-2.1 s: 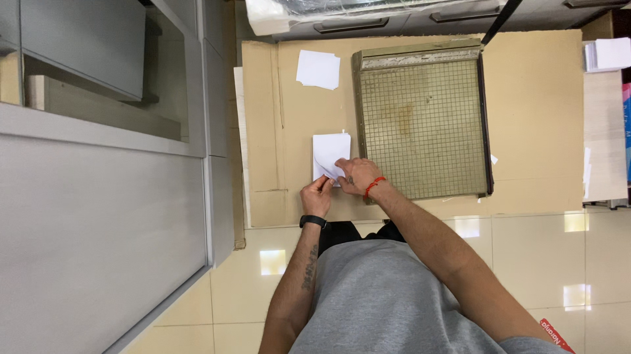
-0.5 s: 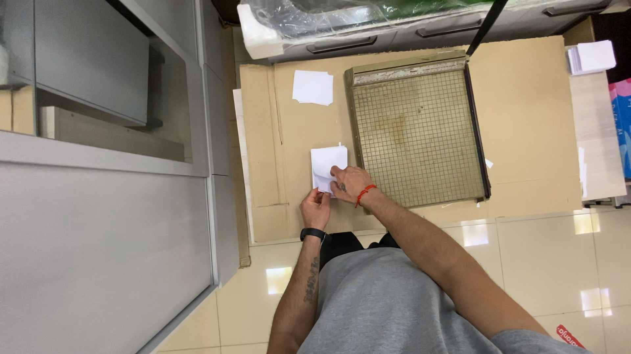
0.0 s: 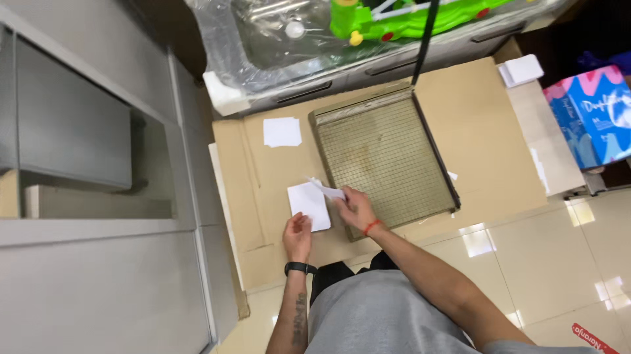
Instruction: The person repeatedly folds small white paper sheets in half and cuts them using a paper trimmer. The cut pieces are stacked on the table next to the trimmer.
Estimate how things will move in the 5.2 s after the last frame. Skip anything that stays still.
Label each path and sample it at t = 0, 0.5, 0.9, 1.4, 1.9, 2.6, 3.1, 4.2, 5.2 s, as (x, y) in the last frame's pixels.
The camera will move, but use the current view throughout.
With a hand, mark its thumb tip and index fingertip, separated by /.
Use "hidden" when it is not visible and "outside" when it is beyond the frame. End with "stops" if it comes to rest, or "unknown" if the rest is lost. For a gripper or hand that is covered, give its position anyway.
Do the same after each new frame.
small bunch of white paper sheets: (329, 191) (356, 201) (362, 196) (363, 194) (365, 194) (362, 185) (366, 194) (394, 198) (428, 168)
left hand: (306, 222)/(298, 214) (352, 201)/(348, 200) (353, 199)/(350, 197) (351, 198)/(352, 196) (352, 198)/(352, 199) (354, 192)/(357, 188) (349, 197)/(340, 177) (362, 196)/(372, 193) (419, 179)/(421, 168)
right hand: (336, 203)/(340, 202) (371, 205)/(377, 197) (377, 194)/(381, 196) (383, 193)/(381, 200) (381, 192)/(383, 195) (370, 200)/(376, 197) (386, 195)/(384, 191) (416, 208)/(407, 194) (446, 164)/(443, 164)

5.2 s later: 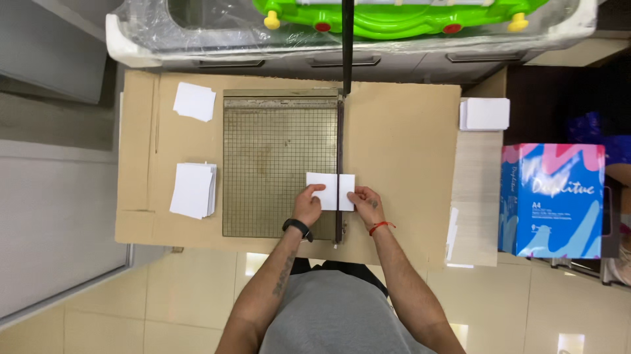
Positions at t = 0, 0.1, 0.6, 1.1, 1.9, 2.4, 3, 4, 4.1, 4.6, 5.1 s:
small bunch of white paper sheets: (330, 192) (334, 189) (344, 128) (344, 124) (344, 123) (348, 122) (349, 122) (343, 121) (349, 122) (352, 123) (358, 123)
black paper trimmer blade arm: (348, 29) (348, 29) (348, 29) (348, 29) (348, 29) (348, 29) (348, 29) (318, 130) (319, 148) (354, 179) (358, 183)
left hand: (313, 200)/(322, 189) (318, 196)/(328, 186) (328, 138)/(327, 120) (330, 129)/(328, 110) (329, 132)/(328, 111) (336, 137)/(338, 114) (336, 133)/(337, 114) (333, 134)/(334, 115) (333, 135)/(336, 116) (338, 135)/(340, 114) (338, 134)/(340, 113)
right hand: (350, 194)/(351, 191) (350, 191)/(352, 189) (358, 135)/(360, 133) (354, 141)/(359, 142) (355, 139)/(361, 141) (377, 187)/(387, 178) (415, 110)/(417, 92) (274, 167)/(268, 149) (285, 200)/(291, 183) (336, 255)/(353, 254) (346, 263)/(356, 259)

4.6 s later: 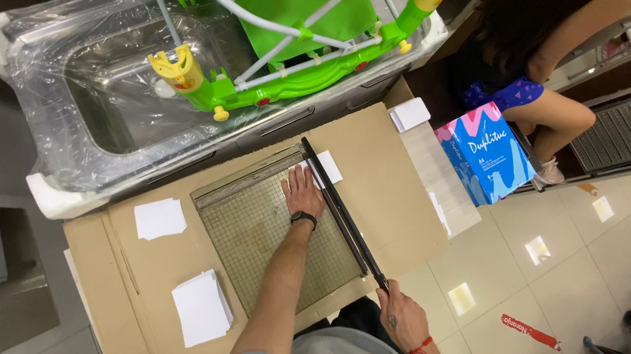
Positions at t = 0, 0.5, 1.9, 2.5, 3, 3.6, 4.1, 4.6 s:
small bunch of white paper sheets: (321, 172) (326, 170) (319, 173) (321, 172) (336, 164) (428, 241) (409, 244) (301, 257)
black paper trimmer blade arm: (345, 216) (344, 217) (291, 76) stops
left hand: (315, 187)/(308, 169) (315, 187)/(309, 169) (300, 187)/(297, 174) (310, 188)/(301, 173) (330, 172)/(321, 155) (417, 253)/(421, 230) (395, 251)/(393, 247) (290, 265)/(285, 257)
right hand: (376, 291)/(386, 281) (379, 292)/(383, 284) (305, 16)/outside (328, 181)/(328, 182) (378, 207)/(377, 211) (431, 261)/(428, 262) (419, 247)/(417, 244) (312, 255)/(306, 246)

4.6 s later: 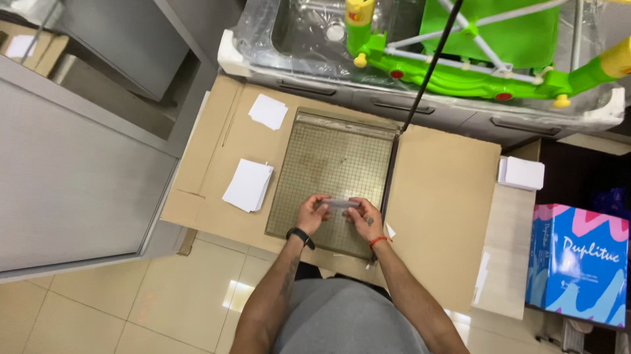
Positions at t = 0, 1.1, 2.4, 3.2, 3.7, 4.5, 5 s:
small bunch of white paper sheets: (340, 204) (336, 201) (454, 254) stops
left hand: (327, 205)/(329, 197) (328, 201)/(333, 197) (356, 277)/(356, 264) (250, 219)/(249, 215) (210, 207)/(209, 201) (218, 201)/(221, 192) (228, 195)/(228, 188)
right hand: (349, 208)/(350, 199) (348, 197)/(348, 198) (456, 266)/(463, 271) (267, 220)/(273, 214) (237, 207)/(241, 193) (232, 191)/(243, 186) (233, 195)/(244, 184)

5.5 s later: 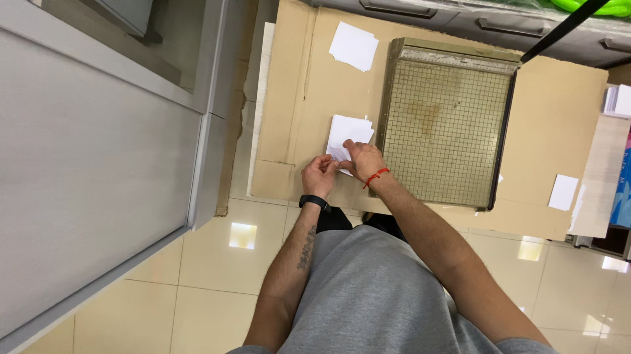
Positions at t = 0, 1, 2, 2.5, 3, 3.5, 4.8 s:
small bunch of white paper sheets: (349, 141) (349, 140) (349, 139) (349, 139) (351, 145) (434, 175) (461, 173)
left hand: (336, 164)/(331, 159) (338, 164)/(331, 158) (337, 161)/(333, 156) (333, 164)/(333, 158) (335, 162)/(337, 161) (414, 172)/(419, 168) (453, 182)/(450, 188)
right hand: (339, 166)/(346, 150) (341, 166)/(345, 151) (343, 165)/(346, 151) (345, 165)/(347, 150) (356, 173)/(356, 154) (451, 181)/(451, 174) (485, 185)/(482, 183)

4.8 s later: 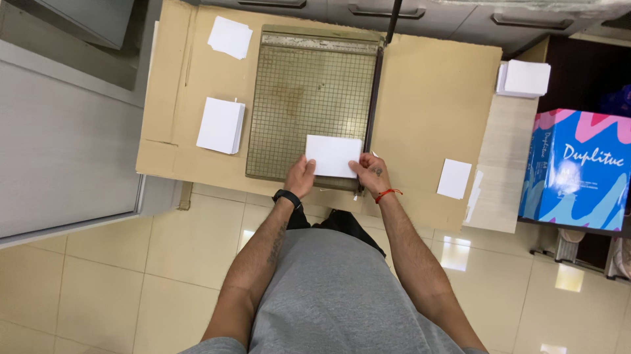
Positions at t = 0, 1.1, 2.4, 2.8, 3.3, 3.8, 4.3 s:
small bunch of white paper sheets: (333, 156) (374, 80) (376, 71) (374, 59) (379, 68) stops
black paper trimmer blade arm: (395, 16) (395, 16) (395, 16) (395, 16) (395, 16) outside outside
left hand: (312, 162)/(314, 169) (353, 87)/(354, 72) (358, 73)/(356, 52) (359, 78)/(365, 52) (360, 83)/(368, 61) (366, 78)/(371, 57) (368, 86)/(372, 67)
right hand: (352, 167)/(352, 166) (390, 98)/(390, 103) (384, 93)/(387, 99) (387, 103)/(386, 108) (411, 53)/(415, 50) outside outside

